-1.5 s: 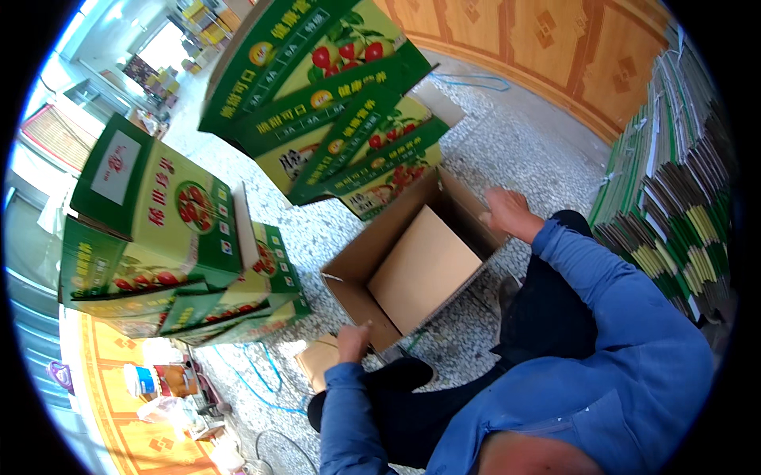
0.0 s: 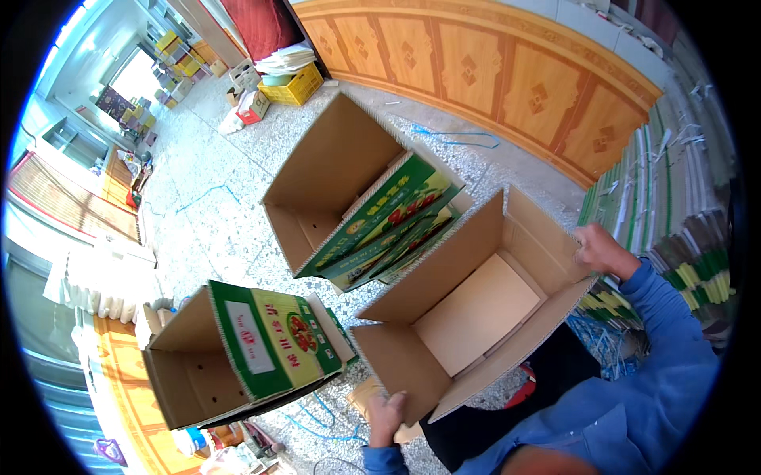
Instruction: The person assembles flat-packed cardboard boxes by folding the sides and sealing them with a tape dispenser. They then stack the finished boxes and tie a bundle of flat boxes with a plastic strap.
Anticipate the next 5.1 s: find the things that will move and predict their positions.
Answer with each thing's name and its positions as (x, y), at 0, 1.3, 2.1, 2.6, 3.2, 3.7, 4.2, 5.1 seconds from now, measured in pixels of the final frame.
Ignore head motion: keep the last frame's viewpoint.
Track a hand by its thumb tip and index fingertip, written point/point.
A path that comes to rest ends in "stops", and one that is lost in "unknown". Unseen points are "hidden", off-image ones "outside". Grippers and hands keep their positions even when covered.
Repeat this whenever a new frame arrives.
open green printed cardboard box: (476, 306) (279, 122) (315, 181) (311, 191) (265, 131) (253, 113) (255, 115) (246, 97)
stack of nested green boxes: (357, 199) (357, 199) hidden hidden (342, 187) hidden hidden (306, 142)
left hand: (402, 393)/(400, 396) (115, 164)/(123, 169) (221, 221)/(210, 245) (232, 248)/(232, 261) (213, 170)/(217, 172) (205, 145)/(211, 148) (213, 148)/(215, 153) (193, 137)/(205, 144)
right hand: (580, 255)/(582, 249) (418, 66)/(425, 68) (405, 122)/(411, 114) (407, 137)/(415, 134) (323, 86)/(330, 85) (295, 79)/(297, 77) (296, 74)/(300, 71) (273, 60)/(276, 59)

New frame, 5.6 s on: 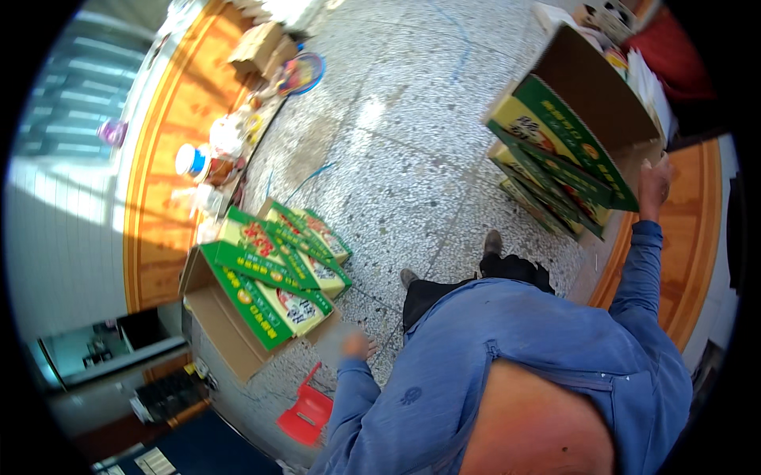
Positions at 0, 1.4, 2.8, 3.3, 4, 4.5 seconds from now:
stack of nested green boxes: (268, 283) (264, 296) (289, 217) (282, 218) (283, 194) (269, 123)
left hand: (357, 331)/(368, 336) (233, 342)/(243, 332) (291, 269)/(308, 267) (204, 248)/(213, 244) (209, 226)/(211, 224) (204, 146)/(204, 145)
right hand: (648, 158)/(660, 151) (296, 332)/(304, 318) (317, 181)/(328, 191) (296, 233)/(326, 206) (305, 186)/(311, 164) (291, 83)/(296, 82)

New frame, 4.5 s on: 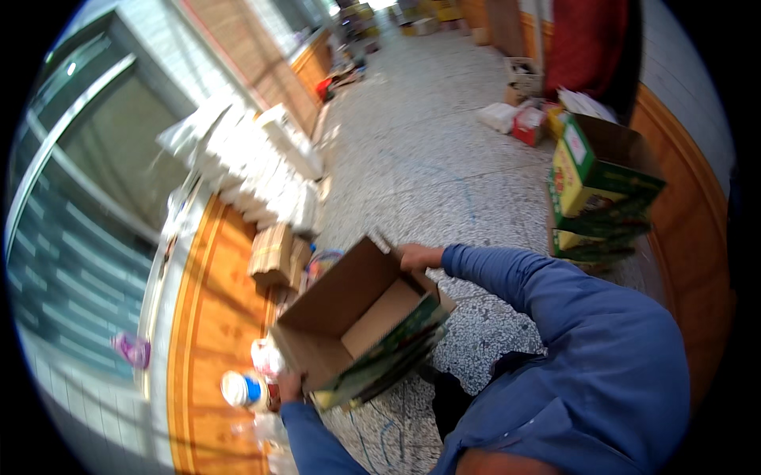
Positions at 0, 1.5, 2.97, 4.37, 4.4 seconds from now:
stack of nested green boxes: (363, 327) (367, 355) stops
left hand: (304, 370)/(301, 368) (569, 443)/(566, 438) unknown
right hand: (405, 268)/(406, 267) (439, 339)/(432, 341) unknown

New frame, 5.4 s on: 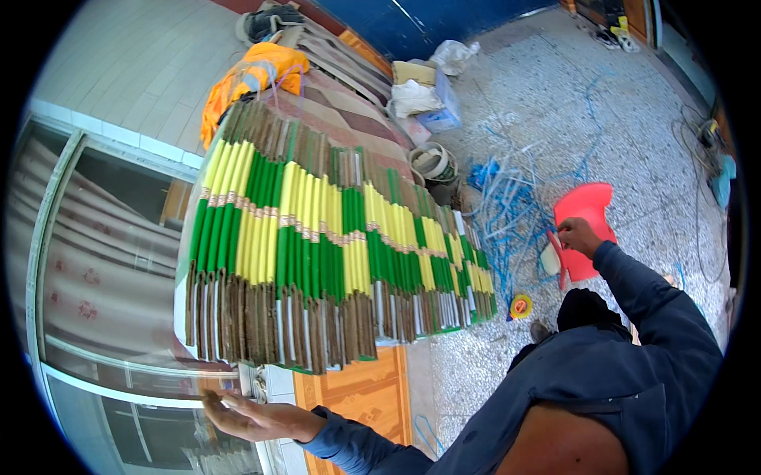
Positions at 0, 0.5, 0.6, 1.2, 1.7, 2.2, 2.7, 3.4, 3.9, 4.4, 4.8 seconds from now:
bundle of flat green boxes: (214, 237) (213, 245) (216, 243) (217, 271) (216, 289) (215, 288) (216, 281) (217, 291) (218, 291) (224, 292) (220, 280)
white plastic strap: hidden hidden hidden hidden (215, 164) (208, 171) (208, 167) (205, 178) (208, 175) (201, 175) (207, 152)
left hand: (222, 402)/(202, 398) (203, 350)/(185, 358) (201, 349)/(185, 362) (189, 400)/(186, 403) (192, 427)/(197, 428) (197, 433)/(199, 435) (197, 432)/(201, 431) (197, 430)/(199, 432) (197, 433)/(200, 434) stops
right hand: (561, 237)/(560, 235) (296, 109)/(298, 102) (257, 100)/(259, 97) (244, 169)/(229, 141) (223, 150)/(214, 150) (219, 162)/(218, 168) (222, 149)/(224, 155) (218, 164)/(215, 163) (216, 173)/(221, 167) (211, 168)/(212, 170) (208, 140)/(214, 154)

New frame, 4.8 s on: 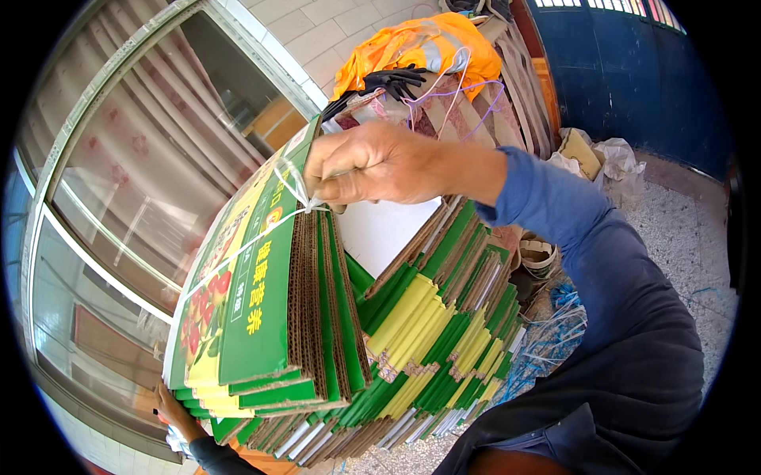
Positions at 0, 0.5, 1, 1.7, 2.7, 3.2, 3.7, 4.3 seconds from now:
bundle of flat green boxes: (256, 291) (256, 281) (270, 291) (270, 291) (279, 278) (269, 274) (240, 315) (230, 336)
white plastic strap: (304, 208) (313, 166) (305, 172) (306, 194) (306, 200) (254, 185) (160, 433) (261, 436)
left hand: (159, 384)/(160, 378) (163, 383)/(163, 378) (191, 261)/(187, 260) (302, 168)/(292, 192) (214, 104)/(233, 81) (188, 181)/(191, 191) (119, 456)/(120, 461) (168, 405)/(174, 401)
right hand: (316, 198)/(320, 206) (324, 88)/(350, 121) (293, 98)/(326, 140) (322, 94)/(334, 122) (319, 155)/(322, 161) (322, 186)/(319, 195) (351, 196)/(345, 174) (298, 335)/(274, 290)

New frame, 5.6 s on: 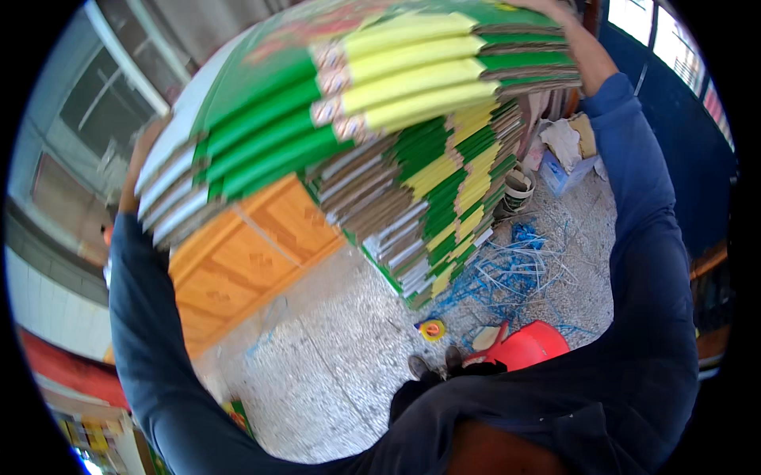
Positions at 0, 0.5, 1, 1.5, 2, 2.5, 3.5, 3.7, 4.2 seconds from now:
bundle of flat green boxes: (345, 89) (349, 188) (339, 276) (295, 338) (312, 338) stops
single flat green box: (263, 120) (263, 120) (263, 120) (263, 120) (263, 120) (362, 28) (345, 42) (355, 45) (342, 36)
left hand: (165, 128)/(175, 121) (150, 222)/(166, 205) (219, 352)/(227, 337) (229, 406)/(234, 401) (213, 317)/(228, 317) (251, 71)/(267, 84) (160, 249)/(164, 266) (167, 236)/(172, 253) (244, 90)/(256, 105)
right hand: (519, 7)/(502, 9) (614, 108)/(598, 70) (371, 381)/(382, 288) (304, 327)/(303, 305) (378, 275)/(377, 249) (474, 23)/(472, 35) (526, 17)/(535, 18) (524, 26)/(533, 28) (506, 17)/(512, 20)

